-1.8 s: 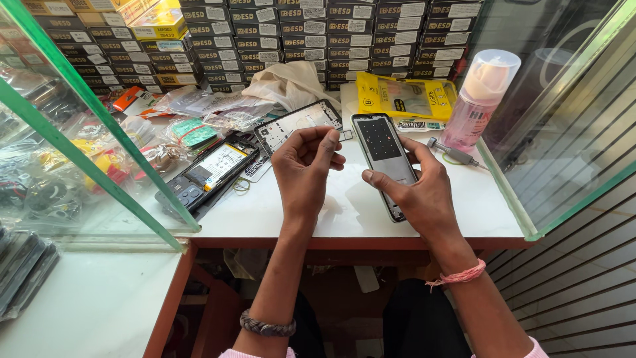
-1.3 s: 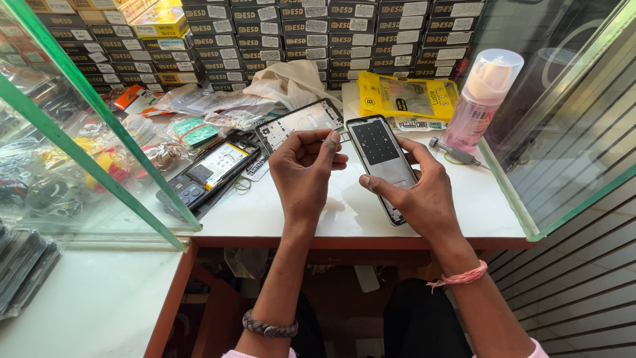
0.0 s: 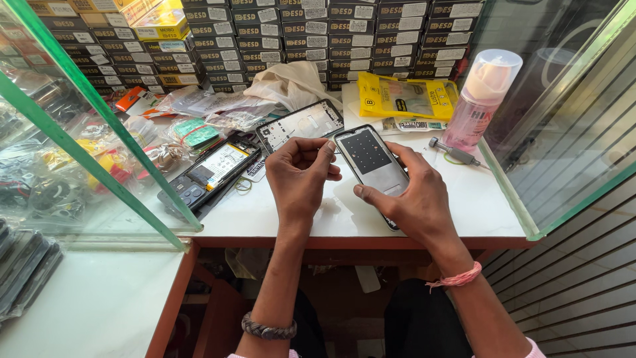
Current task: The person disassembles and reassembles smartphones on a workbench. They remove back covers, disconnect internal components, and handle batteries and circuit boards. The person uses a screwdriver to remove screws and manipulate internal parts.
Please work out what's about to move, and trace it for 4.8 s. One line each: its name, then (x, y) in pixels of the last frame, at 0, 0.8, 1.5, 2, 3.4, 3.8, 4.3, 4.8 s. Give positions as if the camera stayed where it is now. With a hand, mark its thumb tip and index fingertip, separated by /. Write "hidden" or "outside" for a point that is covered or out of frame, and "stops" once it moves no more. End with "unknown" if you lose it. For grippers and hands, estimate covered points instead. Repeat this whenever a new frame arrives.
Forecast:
silver-backed smartphone with black patch: (376, 171) (378, 171) (384, 168) (389, 165) (381, 172) (375, 174) stops
small SIM card tray: (335, 151) (338, 155) (340, 144) (344, 134) (340, 147) (337, 153) hidden hidden
left hand: (330, 141)/(329, 143) (334, 146)/(333, 147) (324, 145)/(336, 134) (333, 149)/(335, 136) (330, 144)/(328, 144) (333, 146)/(333, 144) (339, 145)/(338, 135) (339, 146)/(351, 114)
right hand: (355, 190)/(385, 145) (358, 192)/(389, 147) (362, 184)/(399, 144) (366, 179)/(402, 144) (362, 186)/(387, 149) (357, 193)/(384, 149) (363, 187)/(389, 147) (380, 189)/(371, 154)

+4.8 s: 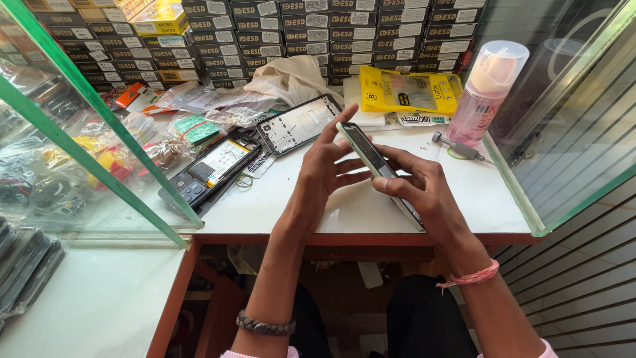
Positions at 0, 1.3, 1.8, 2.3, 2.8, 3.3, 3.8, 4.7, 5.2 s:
silver-backed smartphone with black patch: (378, 169) (370, 171) (388, 112) stops
opened smartphone with yellow-edged battery: (213, 168) (213, 168) (213, 168) (213, 168) (213, 168) (213, 168) (241, 149) (218, 154) (341, 179)
black plastic phone midframe: (199, 179) (199, 179) (199, 179) (199, 179) (199, 179) (199, 179) hidden hidden (325, 183)
left hand: (340, 141)/(351, 108) (331, 142)/(339, 130) (331, 144)/(327, 140) (256, 161)/(254, 142) (270, 137)/(266, 140) (247, 135)/(252, 120) (233, 162)/(227, 150) (231, 150)/(235, 142) (342, 202)/(353, 180)
right hand: (382, 184)/(372, 149) (353, 205)/(382, 142) (374, 142)/(398, 90) (378, 138)/(383, 104) (379, 137)/(383, 111) (380, 134)/(384, 113) (380, 134)/(383, 114) (380, 133)/(383, 115) (379, 129)/(376, 123)

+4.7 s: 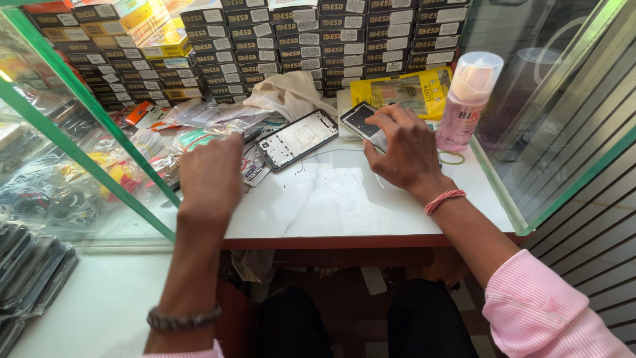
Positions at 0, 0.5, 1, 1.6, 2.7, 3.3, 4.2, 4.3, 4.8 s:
opened smartphone with yellow-edged battery: (214, 164) (322, 183) (323, 171) (318, 170) (317, 133) (320, 130) (351, 128) (352, 130) (362, 127)
black plastic phone midframe: hidden (310, 187) (313, 180) (302, 173) hidden (321, 151) (329, 151) (324, 152) (260, 159)
gray phone back cover: hidden (276, 204) (314, 192) (291, 193) (247, 180) stops
left hand: (228, 161)/(232, 153) (333, 206)/(342, 185) (327, 214)/(326, 159) (283, 210)/(291, 201) (291, 135)/(290, 127) (284, 134)/(308, 136) (302, 132)/(293, 120) (298, 132)/(291, 122) (240, 175)/(207, 154)
right hand: (368, 141)/(369, 124) (365, 137)/(363, 131) (339, 196)/(344, 162) (332, 193)/(339, 155) (356, 124)/(340, 151) (332, 175)/(346, 131) (360, 136)/(347, 130) (368, 135)/(343, 132) (383, 126)/(350, 118)

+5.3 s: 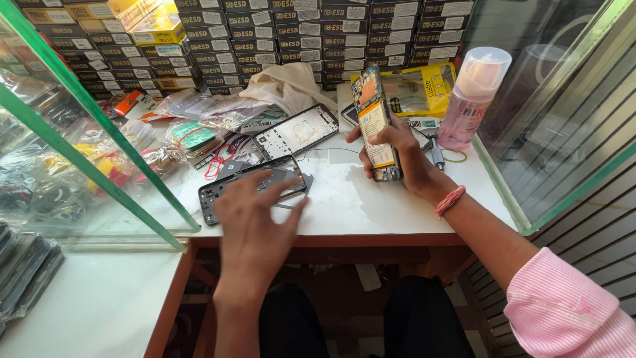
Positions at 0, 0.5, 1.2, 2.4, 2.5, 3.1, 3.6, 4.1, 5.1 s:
opened smartphone with yellow-edged battery: (377, 125) (366, 132) (367, 133) (379, 127) (378, 128) (365, 132) (346, 139) (379, 143) (387, 172)
black plastic phone midframe: (252, 188) (245, 178) (250, 206) (203, 187) stops
gray phone back cover: (264, 190) (252, 188) (253, 209) (234, 181) stops
red rubber band: (218, 163) hidden hidden (306, 170) (328, 170) (331, 171) stops
left hand: (295, 202)/(287, 181) (206, 143)/(207, 136) (214, 158)/(223, 150) (293, 168)/(290, 167) (314, 169)/(312, 166) (351, 132)/(354, 133) (330, 130)/(330, 123) (341, 135)/(355, 126) (381, 159)/(371, 143)
right hand: (376, 136)/(361, 119) (359, 153)/(351, 111) (360, 154)/(352, 112) (385, 131)/(350, 115) (388, 129)/(345, 116) (373, 119)/(361, 113) (356, 137)/(357, 125) (383, 121)/(358, 136) (415, 136)/(377, 142)

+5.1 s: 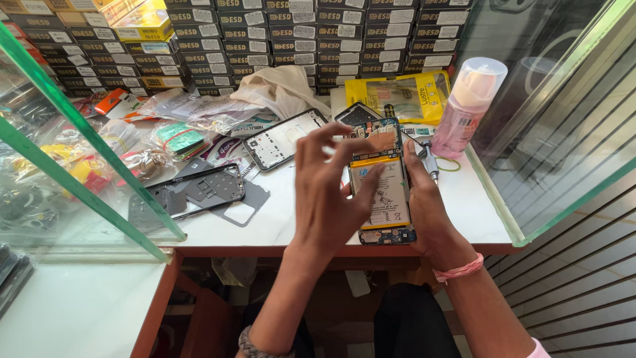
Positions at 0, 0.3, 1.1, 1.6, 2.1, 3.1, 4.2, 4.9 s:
opened smartphone with yellow-edged battery: (382, 182) (382, 184) (380, 184) (378, 185) (376, 188) (373, 201) (371, 203) (368, 183)
left hand: (377, 170)/(367, 153) (387, 165)/(383, 151) (386, 167)/(384, 152) (382, 170)/(375, 155) (371, 159)/(344, 115) (366, 176)/(355, 140) (363, 176)/(351, 141) (348, 143)/(336, 138)
right hand: (412, 145)/(372, 151) (410, 148)/(377, 148) (408, 149)/(379, 148) (403, 149)/(369, 153) (403, 147)/(353, 165) (394, 168)/(381, 183) (398, 166)/(374, 177) (384, 160)/(364, 167)

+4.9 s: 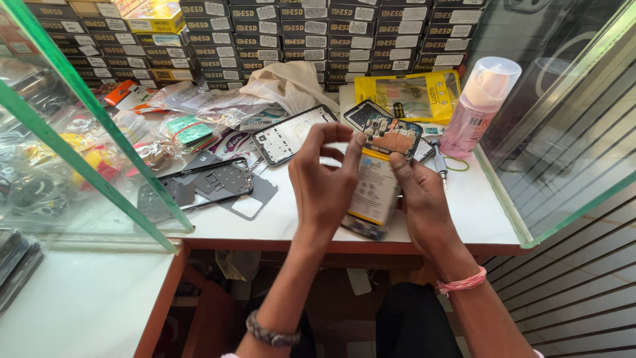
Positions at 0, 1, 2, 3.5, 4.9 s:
opened smartphone with yellow-edged battery: (381, 179) (369, 181) (368, 182) (368, 186) (407, 193)
left hand: (362, 138)/(350, 132) (371, 136)/(369, 128) (361, 137)/(362, 130) (368, 126)/(362, 128) (361, 161)/(374, 153)
right hand: (397, 156)/(376, 163) (387, 162)/(371, 169) (387, 160)/(370, 169) (388, 164)/(371, 171) (400, 168)/(389, 157)

